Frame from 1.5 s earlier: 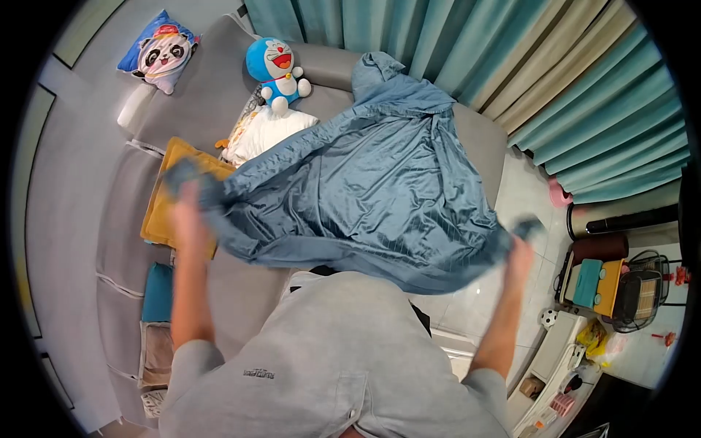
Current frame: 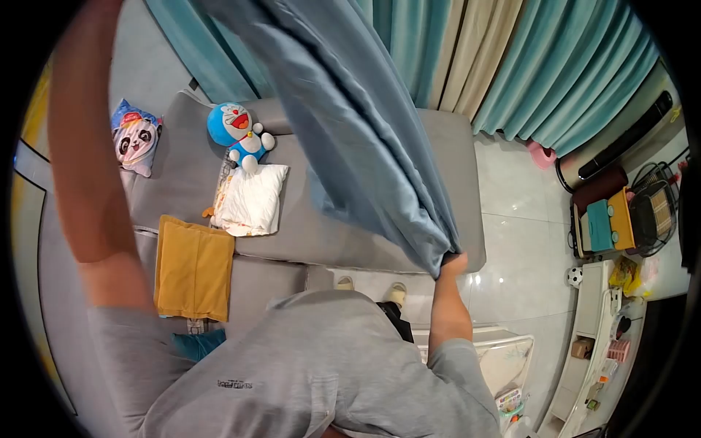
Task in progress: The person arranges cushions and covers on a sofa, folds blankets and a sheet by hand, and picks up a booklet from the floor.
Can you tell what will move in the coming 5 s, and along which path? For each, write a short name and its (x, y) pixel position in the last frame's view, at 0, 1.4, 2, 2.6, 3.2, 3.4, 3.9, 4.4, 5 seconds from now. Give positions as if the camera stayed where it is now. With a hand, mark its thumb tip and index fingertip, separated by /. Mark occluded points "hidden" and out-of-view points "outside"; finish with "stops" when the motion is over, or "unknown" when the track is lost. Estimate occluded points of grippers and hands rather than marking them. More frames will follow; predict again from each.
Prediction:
large blue sheet: (350, 120) (400, 249) (324, 292) (393, 181) (396, 177) (391, 168) (406, 141) (407, 132) (384, 165)
small blue satin pillowcase: (330, 111) (330, 111) (330, 111) (330, 111) (330, 111) (330, 111) (330, 111) (375, 105) (358, 133)
right hand: (453, 244)/(457, 246) (594, 291)/(594, 284) (605, 314)/(605, 304) (507, 155)/(510, 156) (424, 180)/(436, 172) (418, 159)/(431, 152) (424, 153)/(439, 145) (424, 154)/(439, 146) (386, 155)/(403, 141)

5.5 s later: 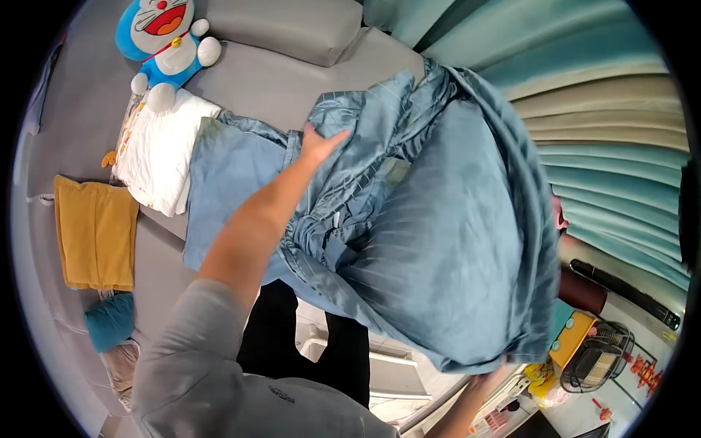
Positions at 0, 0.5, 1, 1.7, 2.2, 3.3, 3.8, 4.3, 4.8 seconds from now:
large blue sheet: (411, 235) (385, 242) (363, 241) (372, 254) (407, 200) (407, 193) (389, 215) (359, 239) (338, 259)
small blue satin pillowcase: (356, 120) (293, 91) (156, 174) stops
left hand: (344, 137)/(311, 123) (194, 91)/(201, 92) (135, 202)/(138, 208) (235, 65)/(250, 65) (273, 56)/(281, 58) (416, 108)/(410, 107) (278, 211)/(282, 193) (343, 184)/(337, 167) (238, 284)/(239, 273)
right hand: (503, 352)/(499, 340) (495, 379)/(491, 370) (512, 380)/(503, 370) (474, 416)/(474, 402) (633, 146)/(630, 130) (496, 151)/(495, 147) (449, 284)/(453, 279) (396, 248)/(408, 236) (387, 350)/(399, 339)

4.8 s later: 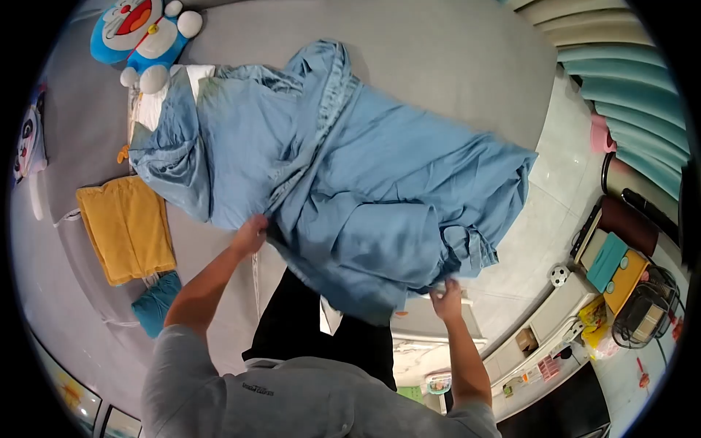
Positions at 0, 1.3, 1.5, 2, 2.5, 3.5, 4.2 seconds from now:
large blue sheet: (367, 186) (329, 161) (320, 158) (342, 167) (371, 188) (384, 212) (280, 394)
left hand: (263, 232)/(262, 221) (219, 142)/(212, 146) (211, 135)/(195, 138) (252, 170)/(247, 174) (256, 182)/(235, 182) (242, 231)/(253, 227) (168, 350)/(184, 344)
right hand: (434, 289)/(448, 275) (461, 214)/(471, 217) (485, 212)/(504, 225) (420, 235)/(433, 233) (431, 249)/(439, 245) (399, 341)/(406, 332) (335, 422)/(334, 423)

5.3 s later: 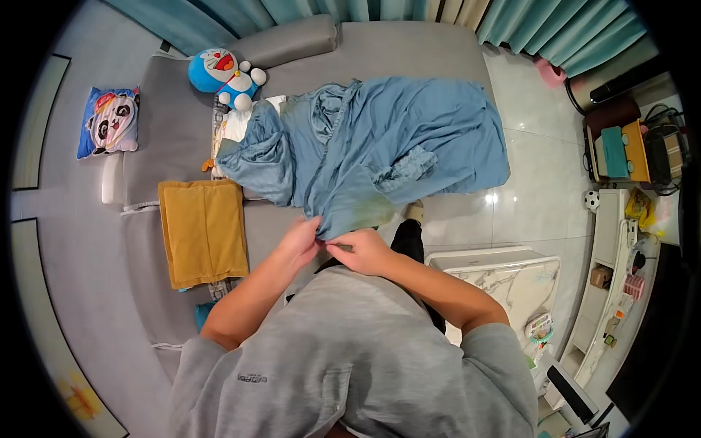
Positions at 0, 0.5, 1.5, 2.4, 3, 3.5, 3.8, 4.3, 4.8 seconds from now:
large blue sheet: (383, 148) (385, 152) (395, 149) (396, 70) (393, 140) (373, 131) (358, 131) (358, 131) (360, 124)
small blue satin pillowcase: (255, 157) (255, 157) (255, 157) (255, 157) (255, 157) (255, 157) (255, 159) (214, 163) (203, 165)
left hand: (322, 216)/(330, 212) (322, 199)/(318, 188) (248, 213)/(249, 203) outside (315, 183)/(311, 181) (313, 184)/(302, 197) (270, 168)/(260, 191) (200, 165)/(194, 175) (312, 169)/(300, 174)
right hand: (337, 246)/(333, 240) (430, 148)/(432, 158) (561, 241)/(559, 234) outside (522, 184)/(522, 183) (432, 157)/(439, 142) (395, 170)/(392, 146) (376, 166)/(385, 146) (337, 159)/(340, 142)

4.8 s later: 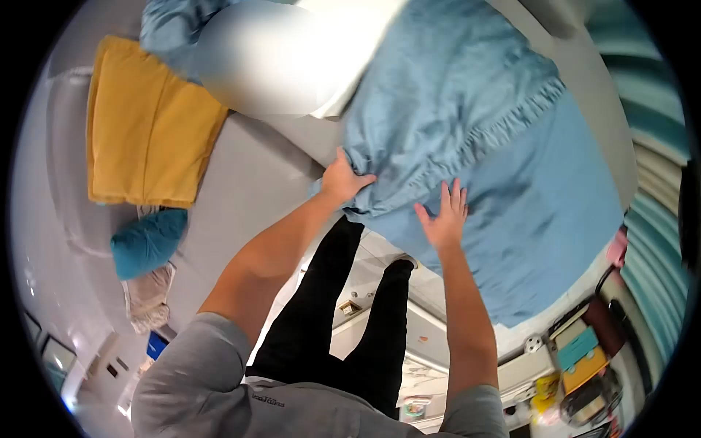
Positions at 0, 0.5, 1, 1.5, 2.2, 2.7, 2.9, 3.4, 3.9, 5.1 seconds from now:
large blue sheet: (482, 153) (495, 220) (487, 259) (512, 260) (518, 223) (495, 251) (536, 219) (524, 184) (502, 173) (459, 127)
left hand: (372, 181)/(345, 160) (380, 234)/(375, 224) (391, 263)/(391, 243) (400, 268)/(405, 256) (436, 249)/(439, 251) (354, 288)/(350, 289) (432, 159)/(431, 174) (483, 205)/(506, 173) (500, 234)/(520, 215) (409, 162)/(404, 149)
right hand: (420, 210)/(448, 187) (496, 321)/(477, 310) (480, 290)/(479, 274) (497, 326)/(492, 309) (513, 293)/(509, 278) (513, 355)/(511, 349) (598, 270)/(593, 273) (557, 256)/(564, 270) (563, 285)/(555, 280) (519, 222)/(515, 210)

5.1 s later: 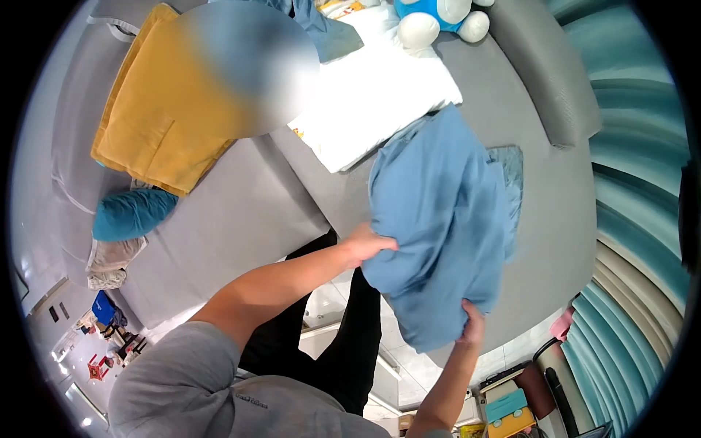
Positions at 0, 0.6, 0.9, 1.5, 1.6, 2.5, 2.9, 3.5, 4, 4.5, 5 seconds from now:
large blue sheet: (444, 224) (361, 33) (344, 52) (337, 55) stops
small blue satin pillowcase: (279, 31) (279, 31) (244, 0) (333, 1) (337, 25) (332, 124) (409, 402) hidden hidden (222, 302) (167, 297)
left hand: (398, 243)/(396, 227) (225, 37)/(237, 15) (222, 25)/(208, 28) (297, 56)/(285, 20) (338, 90)/(327, 52) (298, 261)/(309, 252) (229, 423)/(234, 423) unknown
right hand: (466, 302)/(467, 289) (453, 241)/(459, 211) (339, 144)/(386, 141) (314, 210)/(348, 192) (325, 219)/(356, 203) (400, 353)/(408, 357) unknown

